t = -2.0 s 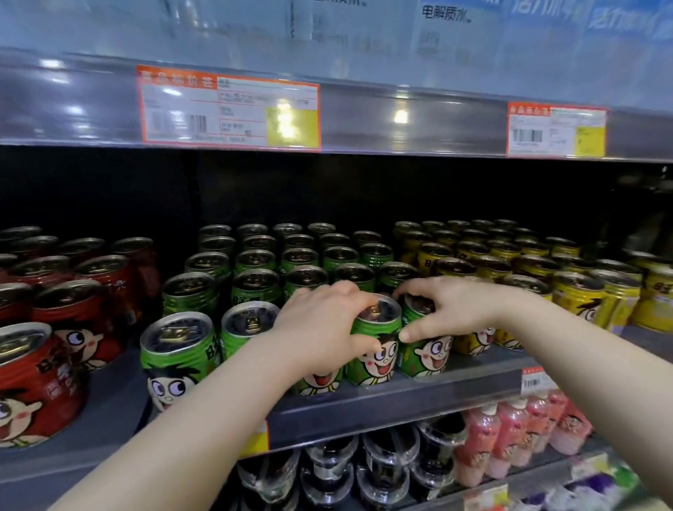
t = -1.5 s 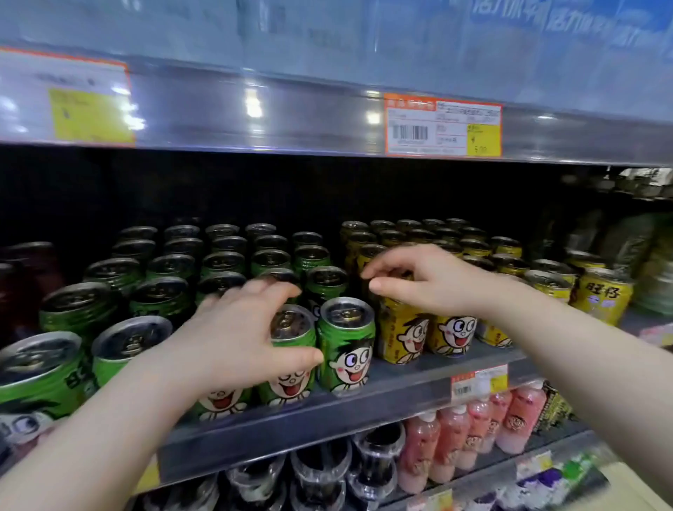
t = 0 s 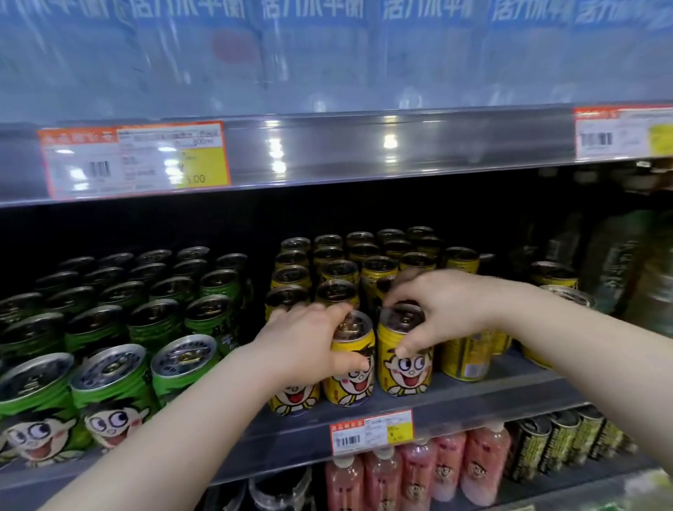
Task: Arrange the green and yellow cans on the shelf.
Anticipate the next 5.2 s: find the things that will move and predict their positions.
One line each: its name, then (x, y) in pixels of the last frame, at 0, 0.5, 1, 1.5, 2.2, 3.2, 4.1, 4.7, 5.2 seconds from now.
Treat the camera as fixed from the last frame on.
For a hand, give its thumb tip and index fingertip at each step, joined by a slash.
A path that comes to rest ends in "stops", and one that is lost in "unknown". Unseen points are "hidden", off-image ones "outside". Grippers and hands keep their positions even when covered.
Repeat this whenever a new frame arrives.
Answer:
yellow cartoon-face can: (292, 377) (329, 359) stops
yellow cartoon-face can: hidden (504, 329) (504, 329) (504, 329) (503, 317) (533, 333) (525, 338) stops
yellow cartoon-face can: (555, 321) (555, 321) (555, 321) (555, 321) (555, 321) (555, 321) (604, 325) (629, 325) (655, 316)
left hand: (372, 357)/(355, 295) (438, 347)/(413, 286) (435, 347)/(412, 290) (434, 348)/(408, 291) (494, 332)/(463, 274) (487, 333)/(460, 283) (486, 333)/(460, 284) (485, 332)/(458, 283) (410, 282)/(389, 263)
right hand: (390, 352)/(373, 297) (447, 328)/(446, 285) (449, 332)/(430, 302) (454, 337)/(424, 290) (487, 314)/(484, 276) (526, 331)/(477, 284) (576, 332)/(527, 290) (577, 325)/(520, 282) (521, 281)/(516, 264)

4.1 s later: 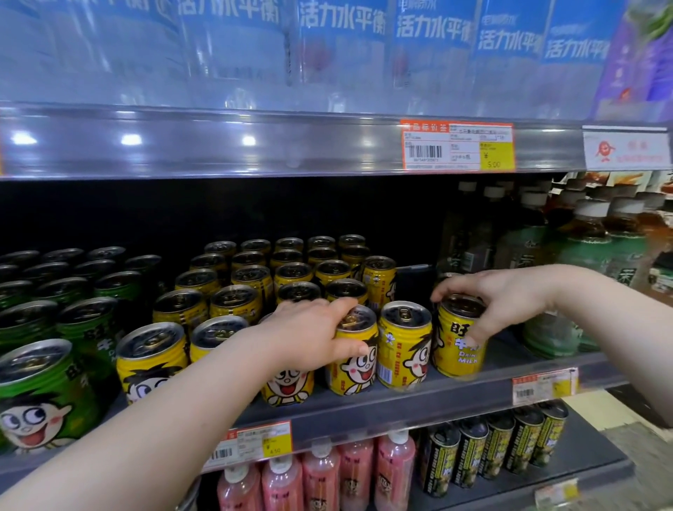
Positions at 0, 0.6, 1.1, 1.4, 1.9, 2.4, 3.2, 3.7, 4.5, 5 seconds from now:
yellow cartoon-face can: (461, 336) (452, 336) (412, 327) stops
yellow cartoon-face can: hidden hidden (441, 284) (382, 286) stops
left hand: (370, 342)/(361, 292) (369, 342)/(358, 292) (300, 288)/(291, 269) (278, 303)/(263, 280) (216, 294)/(203, 277) (225, 307)/(222, 282) (221, 282)/(212, 273) (233, 272)/(223, 268) (274, 284)/(264, 268) (266, 277)/(268, 270)
right hand: (459, 343)/(426, 301) (463, 336)/(419, 292) (425, 291)/(428, 274) (394, 300)/(369, 271) (337, 306)/(322, 274) (289, 308)/(278, 272) (238, 306)/(230, 286) (237, 303)/(234, 291) (360, 277)/(367, 260) (284, 308)/(271, 280)

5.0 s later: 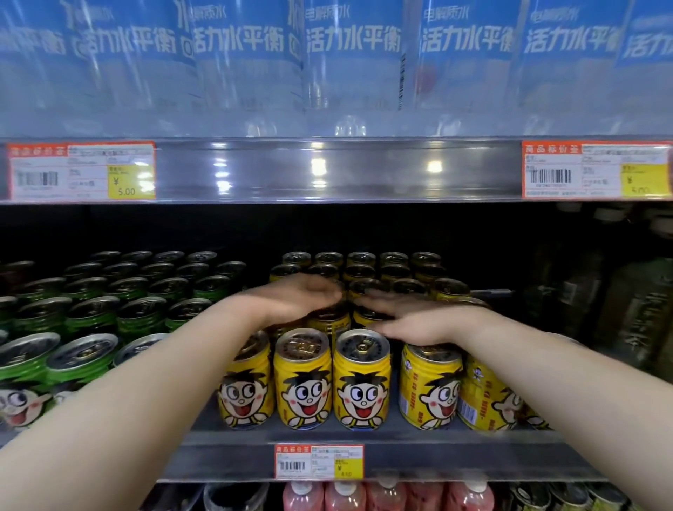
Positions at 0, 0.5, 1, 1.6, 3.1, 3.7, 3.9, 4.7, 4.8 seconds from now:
yellow cartoon-face can: (490, 392) (490, 392) (490, 392) (490, 392) (494, 388) (471, 404) stops
left hand: (345, 293)/(345, 285) (291, 351)/(285, 318) (295, 367)/(293, 320) (289, 373)/(302, 320) (427, 375)/(430, 319) (333, 387)/(323, 311) (307, 393)/(304, 311) (287, 308)/(279, 301) (290, 303)/(287, 288)
right hand: (359, 326)/(346, 295) (363, 321)/(347, 301) (363, 393)/(330, 335) (302, 379)/(311, 331) (490, 389)/(463, 329) (462, 332)/(461, 318) (397, 342)/(392, 320) (449, 318)/(447, 294) (456, 334)/(453, 302)

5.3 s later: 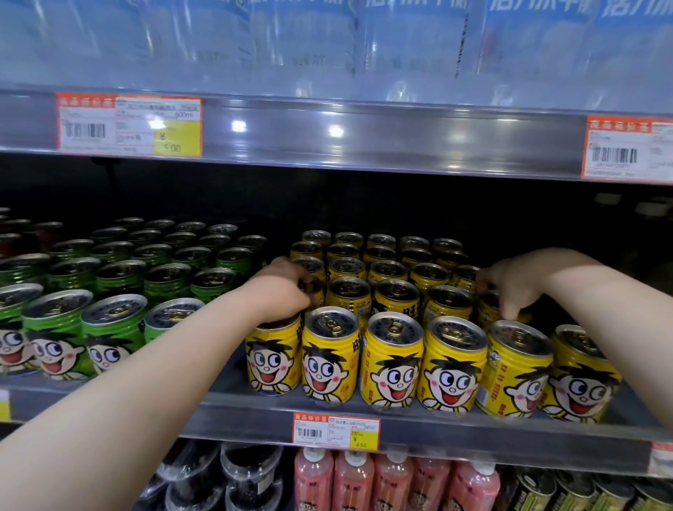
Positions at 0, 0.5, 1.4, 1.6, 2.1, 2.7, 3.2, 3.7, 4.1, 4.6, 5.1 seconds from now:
green cartoon-face can: (173, 321) (173, 321) (173, 321) (173, 321) (173, 321) (173, 321) (173, 321) (173, 321) (140, 344) (108, 343) (24, 337)
green cartoon-face can: (60, 335) (60, 335) (60, 335) (60, 335) (60, 335) (60, 335) (60, 335) (60, 335) (60, 335) (47, 339) (38, 343)
yellow cartoon-face can: (330, 355) (330, 355) (330, 355) (330, 355) (334, 354) (333, 354) (325, 354) (317, 353) stops
left hand: (318, 295)/(313, 272) (318, 296)/(313, 278) (313, 293)/(312, 279) (319, 288)/(311, 271) (295, 355)/(290, 295) (347, 349)/(343, 289) (401, 360)/(393, 296) (300, 309)/(300, 295) (75, 346)/(109, 280) (71, 312)/(105, 279) outside/(39, 284)
right hand: (492, 328)/(474, 284) (447, 322)/(430, 274) (341, 306)/(343, 269) (337, 302)/(339, 268) (317, 351)/(309, 300) (386, 384)/(359, 309) (426, 379)/(405, 311) (308, 343)/(304, 292) (153, 349)/(160, 282) (143, 350)/(165, 289) outside/(43, 273)

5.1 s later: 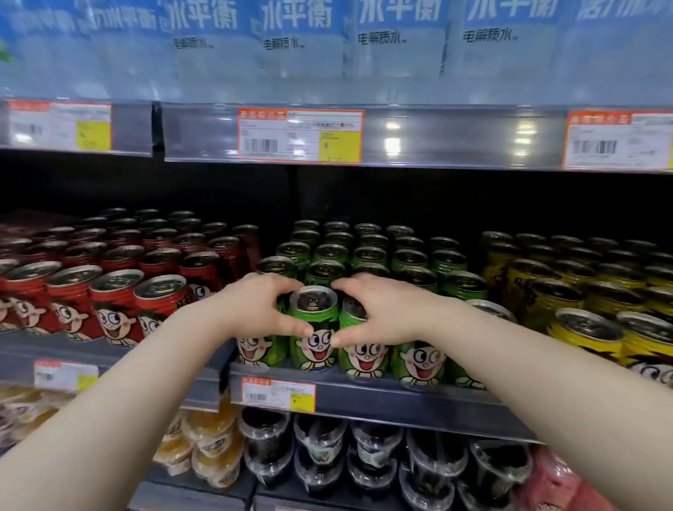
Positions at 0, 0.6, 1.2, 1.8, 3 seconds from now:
green cartoon-face can: (313, 329) (315, 333) (314, 334) (313, 337) (314, 350)
green cartoon-face can: (261, 337) (245, 337) (230, 338) (231, 352) (231, 352)
left hand: (324, 338)/(308, 286) (312, 329)/(314, 283) (280, 314)/(290, 277) (321, 339)/(322, 277) (398, 348)/(397, 284)
right hand: (325, 339)/(325, 276) (338, 355)/(330, 296) (308, 325)/(312, 283) (315, 291)/(328, 266) (477, 361)/(457, 293)

